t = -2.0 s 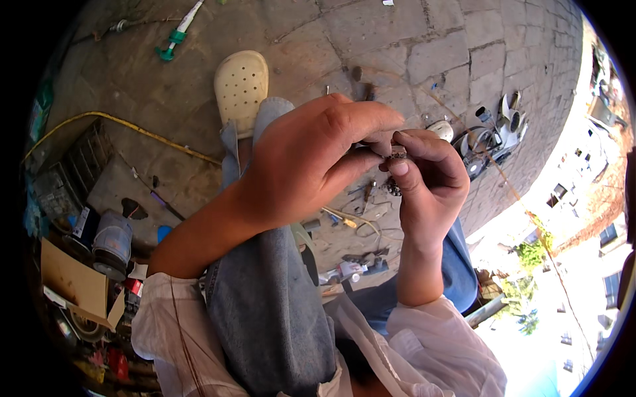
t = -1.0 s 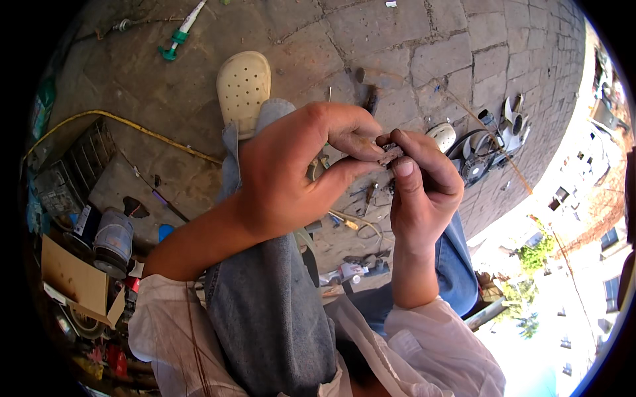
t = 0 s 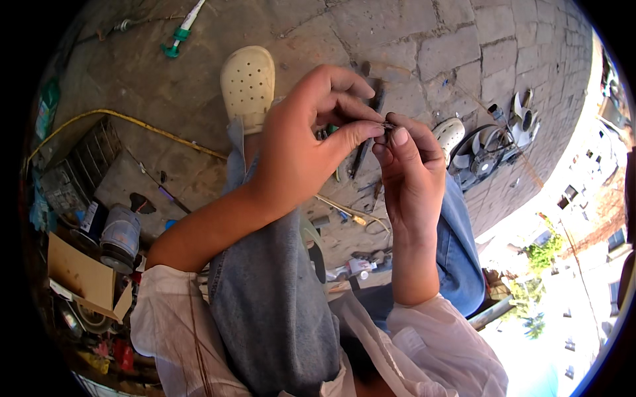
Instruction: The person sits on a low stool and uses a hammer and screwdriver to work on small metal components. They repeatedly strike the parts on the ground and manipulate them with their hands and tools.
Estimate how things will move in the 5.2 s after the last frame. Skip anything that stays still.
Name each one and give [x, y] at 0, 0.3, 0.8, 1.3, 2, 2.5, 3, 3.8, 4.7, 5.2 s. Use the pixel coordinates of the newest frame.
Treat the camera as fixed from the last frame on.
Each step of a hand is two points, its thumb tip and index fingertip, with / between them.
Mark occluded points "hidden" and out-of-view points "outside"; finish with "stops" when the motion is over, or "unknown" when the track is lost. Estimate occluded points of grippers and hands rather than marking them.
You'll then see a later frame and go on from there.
small copper-colored metal clip: [389, 127] [395, 129] [402, 156] [394, 136] [316, 89] [315, 87] [313, 88] [312, 87] [309, 84] [309, 82]
green-handled screwdriver: [333, 128] [333, 128] [333, 128] [330, 118] [328, 113] [335, 120] [331, 114] [323, 108] [320, 100] [322, 96]
left hand: [368, 128]/[361, 89] [367, 129]/[373, 105] [379, 160]/[377, 131] [378, 137]/[373, 114] [312, 88]/[313, 78] [312, 86]/[311, 77] [311, 86]/[309, 77] [310, 85]/[307, 78] stops
right hand: [404, 128]/[393, 114] [409, 128]/[376, 161] [413, 161]/[388, 177] [403, 138]/[380, 156] [328, 126]/[342, 122] [334, 128]/[336, 115] [334, 129]/[332, 114] [328, 133]/[325, 111] [326, 124]/[324, 117] [329, 120]/[324, 112]

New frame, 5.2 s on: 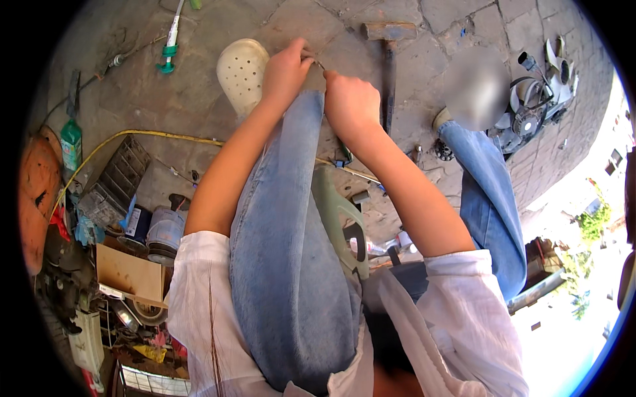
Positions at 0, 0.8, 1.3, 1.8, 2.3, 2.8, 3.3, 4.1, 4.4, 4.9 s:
small copper-colored metal clip: [312, 59] [316, 63] [316, 64] [313, 59] [309, 56] [306, 55] [309, 53] [329, 76] [315, 68] [303, 101]
green-handled screwdriver: [325, 70] [328, 72] [323, 75] [335, 73] [329, 72] [327, 75] [336, 85] [342, 97] [336, 101] [337, 139]
left hand: [310, 59]/[306, 51] [311, 62]/[308, 52] [310, 63]/[307, 51] [309, 59]/[308, 49] [309, 58]/[308, 50] [308, 59]/[306, 51] [306, 60]/[308, 49] [322, 63]/[327, 75] [306, 64]/[334, 62] [294, 109]/[349, 96]
right hand: [337, 93]/[332, 86] [346, 91]/[336, 82] [332, 94]/[332, 89] [337, 80]/[336, 74] [331, 84]/[332, 78] [327, 83]/[330, 75] [339, 96]/[337, 91] [347, 118]/[349, 99] [336, 121]/[339, 96] [332, 149]/[335, 131]

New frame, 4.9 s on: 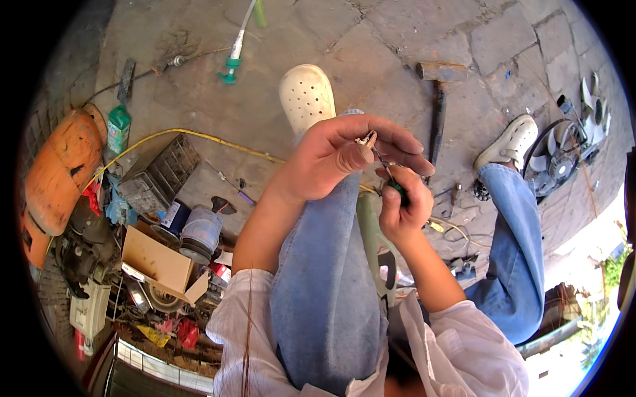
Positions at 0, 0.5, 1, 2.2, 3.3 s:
small copper-colored metal clip: [367, 140] [357, 155] [384, 162] [399, 112] [393, 86]
green-handled screwdriver: [390, 176] [380, 191] [389, 196] [397, 160] [373, 107]
left hand: [367, 154]/[408, 142] [359, 172]/[394, 161] [399, 186]/[408, 162] [399, 151]/[409, 137] [380, 110]/[382, 116]
right hand: [385, 184]/[389, 168] [388, 206]/[366, 186] [384, 193]/[374, 172] [409, 159]/[387, 186] [431, 123]/[447, 123]

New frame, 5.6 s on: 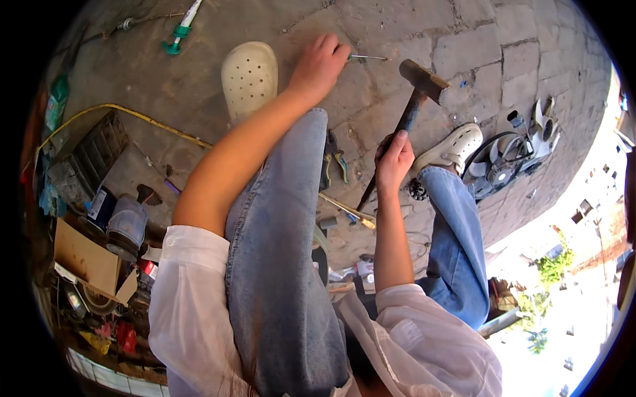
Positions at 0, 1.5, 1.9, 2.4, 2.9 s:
small copper-colored metal clip: [388, 59] hidden [389, 55] [382, 61] [398, 50]
rusty hammer with dark handle: [409, 113] [394, 101] [412, 105] [411, 109] [401, 107]
right hand: [404, 132]/[385, 147] [390, 115]/[377, 133] [404, 121]/[386, 135] [402, 125]/[385, 139] [396, 126]/[379, 142]

